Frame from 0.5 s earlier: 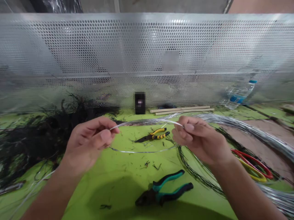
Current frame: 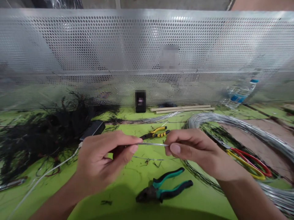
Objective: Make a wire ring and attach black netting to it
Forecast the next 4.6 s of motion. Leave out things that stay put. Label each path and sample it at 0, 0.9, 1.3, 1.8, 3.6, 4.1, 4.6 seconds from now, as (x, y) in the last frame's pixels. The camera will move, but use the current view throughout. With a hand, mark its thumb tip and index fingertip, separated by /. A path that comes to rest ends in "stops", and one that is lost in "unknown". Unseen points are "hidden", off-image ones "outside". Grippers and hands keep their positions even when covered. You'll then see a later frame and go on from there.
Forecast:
silver wire ring: (152, 144) (151, 145) (153, 149) (150, 143) hidden hidden (137, 129)
left hand: (134, 144)/(141, 144) (143, 150)/(148, 146) (143, 149)/(145, 151) (132, 141)/(140, 144) unknown
right hand: (168, 145)/(170, 159) (166, 142)/(171, 156) (166, 148)/(170, 161) (167, 146)/(163, 149) (165, 156)/(171, 156) (166, 138)/(169, 142) (135, 154)/(139, 158)

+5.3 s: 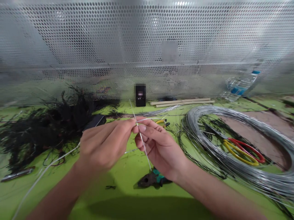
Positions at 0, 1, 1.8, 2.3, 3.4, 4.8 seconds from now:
silver wire ring: (142, 121) (146, 129) (142, 126) (139, 132) (142, 139) (149, 140)
short thin binding wire: (140, 134) (153, 145) (146, 123) (134, 123) (141, 129) (150, 132)
left hand: (127, 125)/(135, 128) (128, 141)/(135, 133) (136, 130)/(138, 132) (135, 124)/(135, 129) (143, 133)/(145, 138) (141, 142)/(146, 143)
right hand: (136, 127)/(137, 123) (137, 145)/(142, 127) (139, 125)/(149, 131) (131, 143)/(137, 143) (144, 141)/(143, 141) (150, 136)/(154, 141)

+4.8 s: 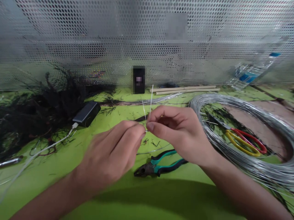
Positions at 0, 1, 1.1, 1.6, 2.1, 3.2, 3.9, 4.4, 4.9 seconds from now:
silver wire ring: (146, 131) (144, 137) (143, 135) (138, 128) (139, 126) (135, 130) (138, 132) stops
short thin binding wire: (148, 121) (143, 122) (142, 122) (137, 116) (137, 116) (136, 133) (139, 125) (138, 125) (137, 121)
left hand: (136, 133)/(142, 134) (141, 132)/(142, 141) (138, 132)/(140, 140) (133, 123)/(136, 128) (133, 124)/(136, 128) (136, 125)/(135, 137) (137, 127)/(136, 139) (136, 125)/(134, 138) (137, 125)/(134, 136)
right hand: (148, 126)/(152, 133) (138, 133)/(147, 133) (142, 129)/(147, 125) (145, 126)/(134, 125) (146, 129)/(137, 124) (140, 135)/(137, 134) (135, 132)/(144, 138) (144, 131)/(143, 129) (143, 132)/(142, 134)

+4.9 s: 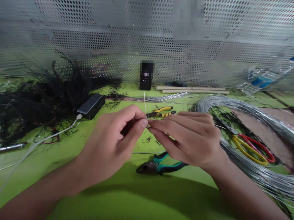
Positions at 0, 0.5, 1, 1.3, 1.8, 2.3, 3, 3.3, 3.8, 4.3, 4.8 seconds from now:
short thin binding wire: (146, 116) (148, 130) (149, 134) (149, 121) (148, 122) (148, 122) (148, 131) (146, 121) (148, 124) (147, 122) (149, 129)
left hand: (146, 120)/(142, 131) (147, 123)/(145, 135) (146, 121)/(144, 133) (149, 125)/(147, 135) (147, 122)/(146, 136) (148, 125)/(145, 137) (147, 122)/(144, 137) (148, 125)/(145, 138) (146, 123)/(144, 137) (148, 125)/(145, 137) (148, 122)/(144, 137)
right hand: (152, 128)/(150, 130) (158, 131)/(152, 135) (153, 134)/(150, 141) (147, 134)/(151, 134) (157, 128)/(152, 137) (153, 132)/(155, 141) (154, 137)/(155, 137) (147, 132)/(152, 141) (161, 129)/(152, 138) (155, 131)/(154, 141) (159, 132)/(151, 135)

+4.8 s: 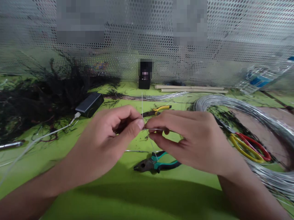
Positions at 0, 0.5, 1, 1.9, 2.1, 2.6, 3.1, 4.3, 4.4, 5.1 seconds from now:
short thin binding wire: (146, 127) (145, 122) (146, 124) (155, 116) (150, 114) (151, 113) (148, 114) (148, 126) (154, 130) (150, 138)
left hand: (145, 120)/(141, 134) (145, 124)/(141, 138) (146, 122)/(144, 132) (133, 129)/(136, 136) (135, 127)/(139, 130) (139, 129)/(143, 125) (139, 122)/(140, 124) (136, 130)/(139, 135) unknown
right hand: (155, 130)/(147, 133) (147, 130)/(150, 140) (160, 122)/(160, 130) (163, 127)/(168, 139) (160, 123)/(161, 131) (162, 121)/(159, 129) (158, 121)/(159, 131) (152, 120)/(156, 136) (151, 123)/(158, 139) (149, 129)/(149, 132)

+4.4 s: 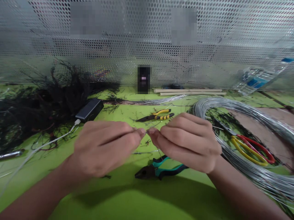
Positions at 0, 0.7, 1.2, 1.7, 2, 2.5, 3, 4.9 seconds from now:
silver wire ring: (147, 131) (146, 135) (147, 135) (147, 133) (148, 139) (151, 138) (153, 132) (135, 171)
short thin binding wire: (154, 137) (150, 146) (148, 127) (145, 127) (150, 130) (148, 134) (147, 133) (157, 213)
right hand: (150, 130)/(158, 147) (149, 137)/(148, 140) (143, 134)/(149, 141) (151, 133)/(149, 138) (150, 134)/(155, 146) (153, 131)/(157, 138) (156, 134)/(148, 136) (153, 200)/(164, 202)

